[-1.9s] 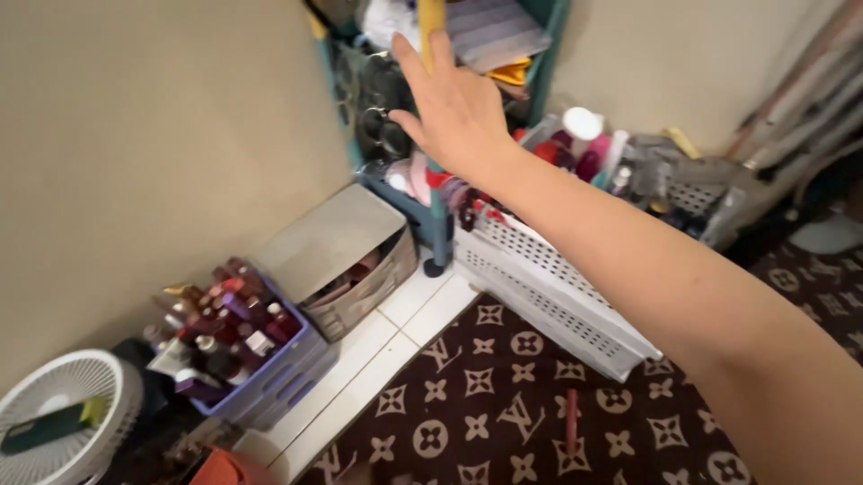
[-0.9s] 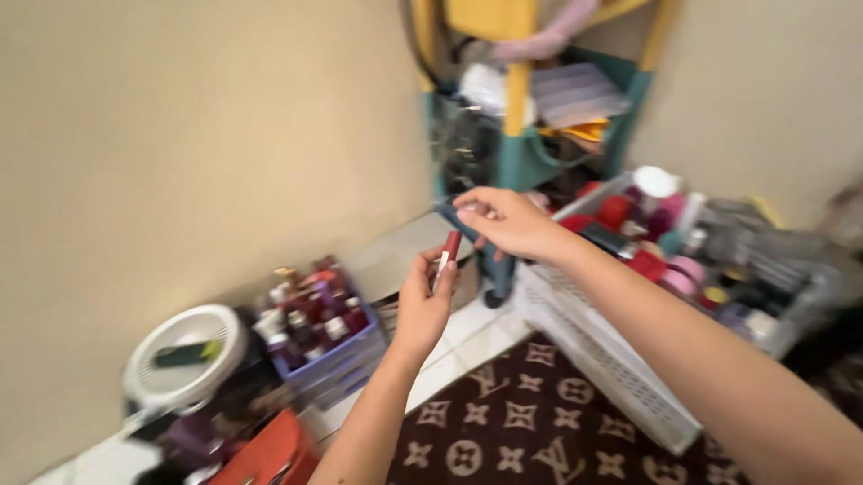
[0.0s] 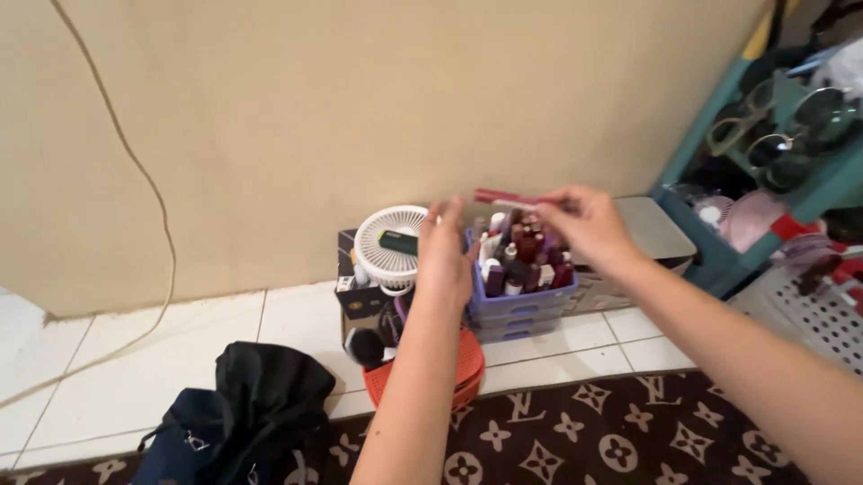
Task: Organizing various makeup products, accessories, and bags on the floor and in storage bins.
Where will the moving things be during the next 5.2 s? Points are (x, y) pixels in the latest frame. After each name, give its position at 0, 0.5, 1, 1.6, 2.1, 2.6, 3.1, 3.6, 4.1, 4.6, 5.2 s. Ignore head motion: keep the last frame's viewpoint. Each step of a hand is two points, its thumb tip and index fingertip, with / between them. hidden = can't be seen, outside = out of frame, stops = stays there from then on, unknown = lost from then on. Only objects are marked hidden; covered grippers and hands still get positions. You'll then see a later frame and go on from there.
dark red lip gloss tube: (512, 199) (504, 221) (508, 223) (526, 218) (481, 245) (483, 247) (485, 248) hidden hidden hidden hidden
left hand: (455, 201)/(442, 202) (438, 230)/(448, 227) (471, 252)/(484, 255) (473, 250)/(492, 253) (455, 256)/(487, 258) (466, 251)/(488, 251) (498, 292)/(473, 281) (498, 285)/(478, 277) (415, 274)/(405, 295) (364, 372)/(374, 376) (378, 374)/(377, 367)
right hand: (539, 210)/(536, 206) (518, 212)/(525, 208) (509, 210)/(517, 205) (533, 206)/(541, 203) (481, 230)/(484, 224) (482, 252)/(482, 243) (537, 304)/(530, 303) (562, 315)/(547, 306) (505, 326)/(509, 320) (471, 338)/(470, 342) (467, 332)/(450, 346)

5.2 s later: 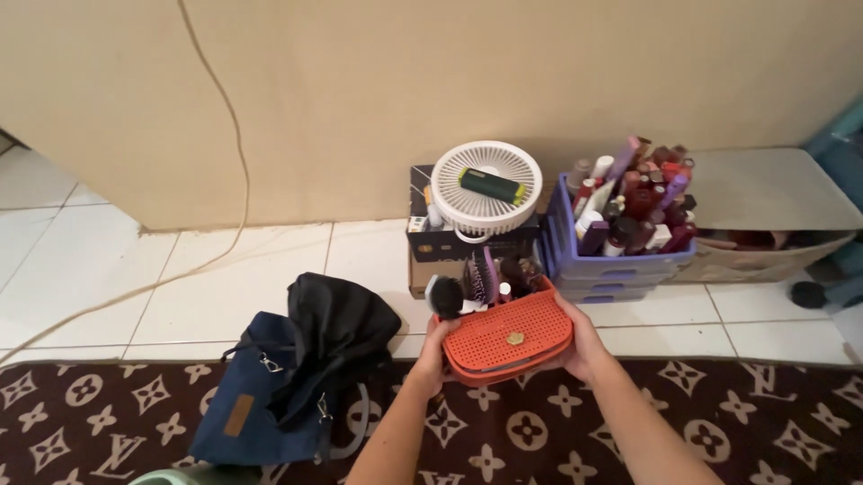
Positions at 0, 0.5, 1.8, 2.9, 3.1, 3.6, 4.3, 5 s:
orange lidded basket with hairbrushes: (507, 331) (635, 333) (793, 154) hidden hidden (806, 152) stops
navy lunch bag with gray handles: (256, 401) (256, 401) (256, 401) (256, 401) (256, 401) (541, 236) hidden hidden
black fabric bag: (334, 344) (334, 344) (334, 344) (334, 344) (334, 344) (419, 140) hidden hidden
left hand: (455, 323)/(451, 314) (567, 290)/(550, 269) unknown
right hand: (559, 291)/(534, 302) (729, 342)/(674, 323) outside/(852, 145) (571, 269)/(591, 197) (569, 286)/(578, 215) (701, 309)/(695, 214) unknown

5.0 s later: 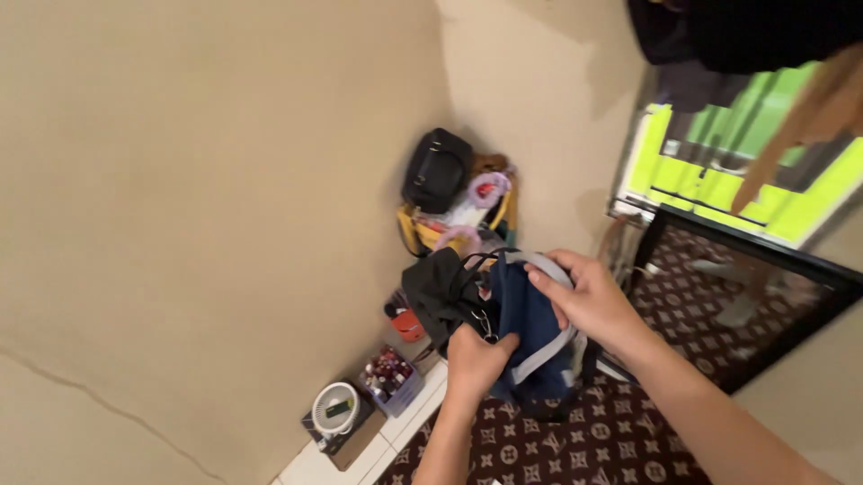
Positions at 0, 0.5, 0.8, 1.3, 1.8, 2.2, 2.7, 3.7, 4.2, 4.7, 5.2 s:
navy lunch bag with gray handles: (537, 330) (707, 291) (699, 270) (684, 317) (682, 348) (755, 355) (689, 255) outside outside outside outside
black fabric bag: (445, 294) (595, 381) (621, 452) hidden hidden hidden hidden hidden hidden hidden hidden
left hand: (510, 334)/(493, 345) (600, 367)/(608, 376) (627, 397)/(627, 433) (657, 314)/(614, 257) (576, 310)/(590, 309) (625, 275)/(629, 276) (660, 251)/(658, 228) outside outside outside outside
right hand: (533, 275)/(526, 273) (713, 238)/(697, 237) (751, 227)/(734, 229) (671, 298)/(655, 290) (687, 295)/(659, 282) (695, 325)/(660, 299) (788, 205)/(764, 186) outside outside outside outside

